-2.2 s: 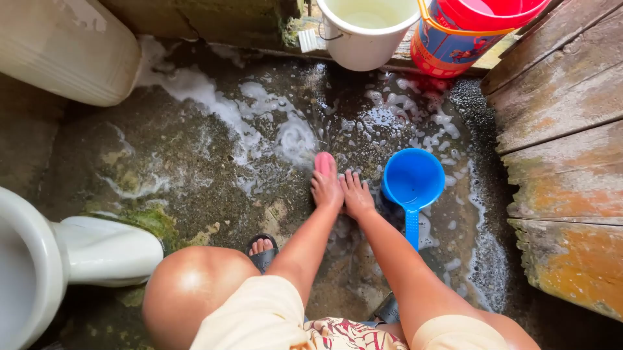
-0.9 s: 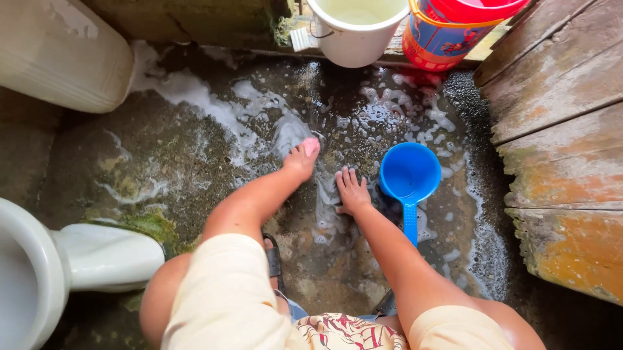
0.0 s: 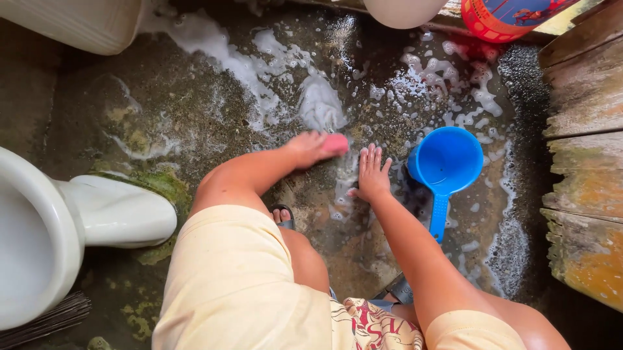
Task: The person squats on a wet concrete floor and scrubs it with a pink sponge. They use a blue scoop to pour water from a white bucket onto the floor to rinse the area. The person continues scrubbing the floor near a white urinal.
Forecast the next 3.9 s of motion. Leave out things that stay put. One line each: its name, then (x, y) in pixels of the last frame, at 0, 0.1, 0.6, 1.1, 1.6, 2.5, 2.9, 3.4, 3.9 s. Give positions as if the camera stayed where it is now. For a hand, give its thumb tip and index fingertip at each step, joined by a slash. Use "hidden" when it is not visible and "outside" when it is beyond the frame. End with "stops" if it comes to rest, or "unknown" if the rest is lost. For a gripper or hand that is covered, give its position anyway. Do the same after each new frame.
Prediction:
pink scrubbing sponge: (332, 144) (317, 115) (325, 116) (336, 130) (341, 145) (350, 146) (347, 133) (349, 127) (339, 111)
left hand: (318, 153)/(338, 152) (309, 129)/(326, 117) (317, 129)/(335, 120) (327, 148)/(345, 132) (328, 162)/(350, 148) (335, 166)/(359, 148) (331, 162)/(354, 136) (337, 139)/(349, 131) (334, 129)/(349, 112)
right hand: (347, 196)/(365, 152) (348, 196)/(365, 151) (347, 197)/(365, 152) (348, 195)/(366, 151) (347, 195)/(364, 150) (350, 180)/(362, 150) stops

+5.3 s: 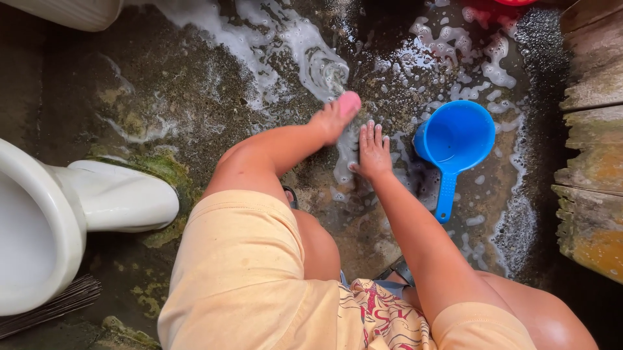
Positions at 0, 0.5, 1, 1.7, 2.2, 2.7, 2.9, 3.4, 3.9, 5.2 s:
pink scrubbing sponge: (347, 105) (348, 119) (341, 124) (327, 142) (323, 158) (309, 131) (319, 151) (324, 151) (333, 142) (331, 120)
left hand: (345, 125)/(356, 108) (332, 150)/(355, 122) (329, 141)/(350, 127) (313, 155)/(335, 146) (307, 168)/(333, 167) (295, 146)/(319, 133) (303, 164)/(329, 155) (309, 162)/(336, 155) (311, 153)/(337, 151) (312, 133)/(339, 118)
right hand: (350, 168)/(365, 128) (351, 169)/(365, 128) (350, 170)/(364, 130) (338, 175)/(351, 133) (337, 176)/(347, 134) (331, 182)/(339, 140) (333, 182)/(340, 140) (333, 182)/(349, 140) unknown

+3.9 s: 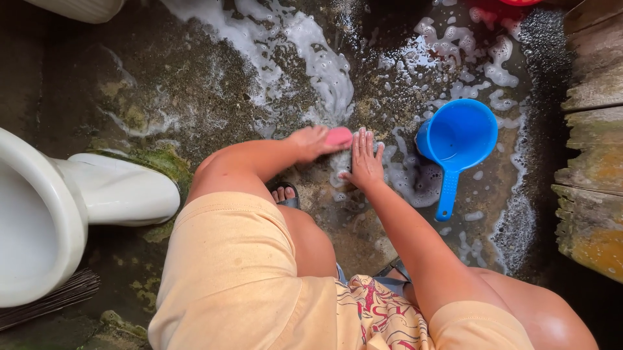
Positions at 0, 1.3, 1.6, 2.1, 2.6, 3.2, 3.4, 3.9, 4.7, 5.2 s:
pink scrubbing sponge: (337, 137) (336, 115) (342, 136) (343, 122) (355, 95) (377, 132) (369, 102) (377, 124) (377, 123) (380, 138)
left hand: (315, 147)/(341, 147) (316, 129)/(343, 113) (318, 162)/(351, 140) (320, 141)/(350, 127) (343, 117)/(362, 100) (359, 147)/(385, 136) (357, 120)/(380, 108) (363, 141)/(384, 134) (365, 143)/(385, 131) (365, 152)/(385, 148)

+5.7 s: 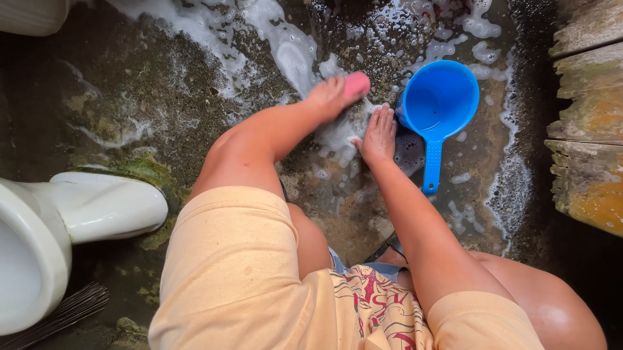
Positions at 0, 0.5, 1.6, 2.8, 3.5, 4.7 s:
pink scrubbing sponge: (355, 86) (360, 83) (352, 76) (294, 93) (306, 112) (309, 78)
left hand: (343, 104)/(365, 91) (354, 101)/(367, 91) (345, 94)/(364, 80) (282, 117)/(306, 93) (294, 131)/(317, 114) (298, 104)/(320, 79)
right hand: (353, 143)/(379, 110) (352, 143)/(380, 108) (352, 143)/(380, 108) (327, 146)/(337, 108) (319, 138)/(338, 94) (318, 142)/(336, 92)

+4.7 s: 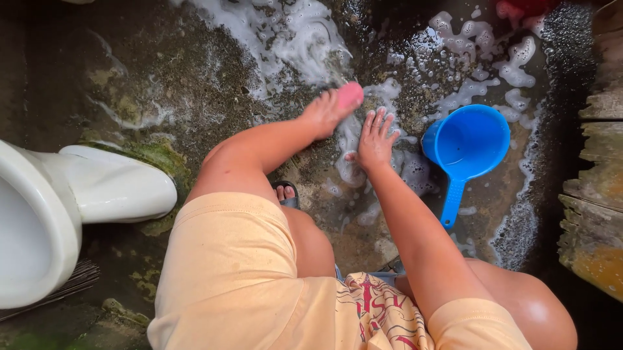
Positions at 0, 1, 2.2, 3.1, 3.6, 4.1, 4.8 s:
pink scrubbing sponge: (348, 96) (346, 83) (363, 82) (336, 129) (329, 148) (325, 132) (335, 164)
left hand: (331, 119)/(359, 100) (332, 105)/(352, 86) (334, 107)/(381, 81) (318, 142)/(343, 137) (313, 172)/(334, 156) (315, 154)/(333, 135) (324, 179)/(345, 168)
right hand: (345, 160)/(372, 115) (351, 144)/(378, 107) (354, 141)/(378, 98) (351, 159)/(371, 111) (349, 175)/(353, 137) (348, 173)/(361, 139) (350, 176)/(363, 140)

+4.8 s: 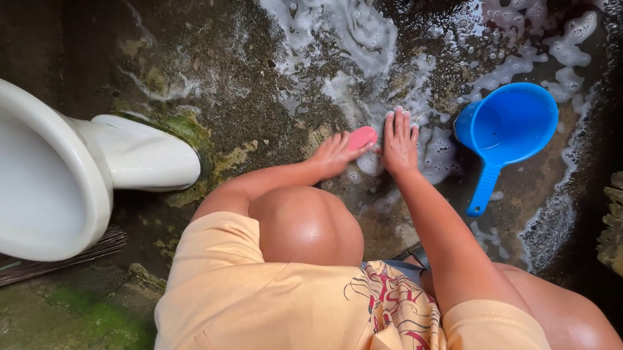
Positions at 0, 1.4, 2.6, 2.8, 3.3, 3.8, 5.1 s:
pink scrubbing sponge: (360, 139) (353, 109) (305, 108) (319, 124) (297, 105) (287, 100) (291, 96)
blue plastic water scoop: (508, 125) (453, 94) (413, 67) stops
left hand: (348, 154)/(370, 144) (348, 127)/(363, 110) (300, 130)/(315, 108) (313, 148)/(330, 128) (288, 127)/(305, 106) (288, 122)/(295, 101) (298, 121)/(301, 93)
right hand: (375, 153)/(391, 115) (413, 109)/(417, 110) (339, 158)/(350, 115) (338, 157)/(352, 116) (338, 157)/(352, 116) (335, 157)/(332, 117) (339, 144)/(340, 108)

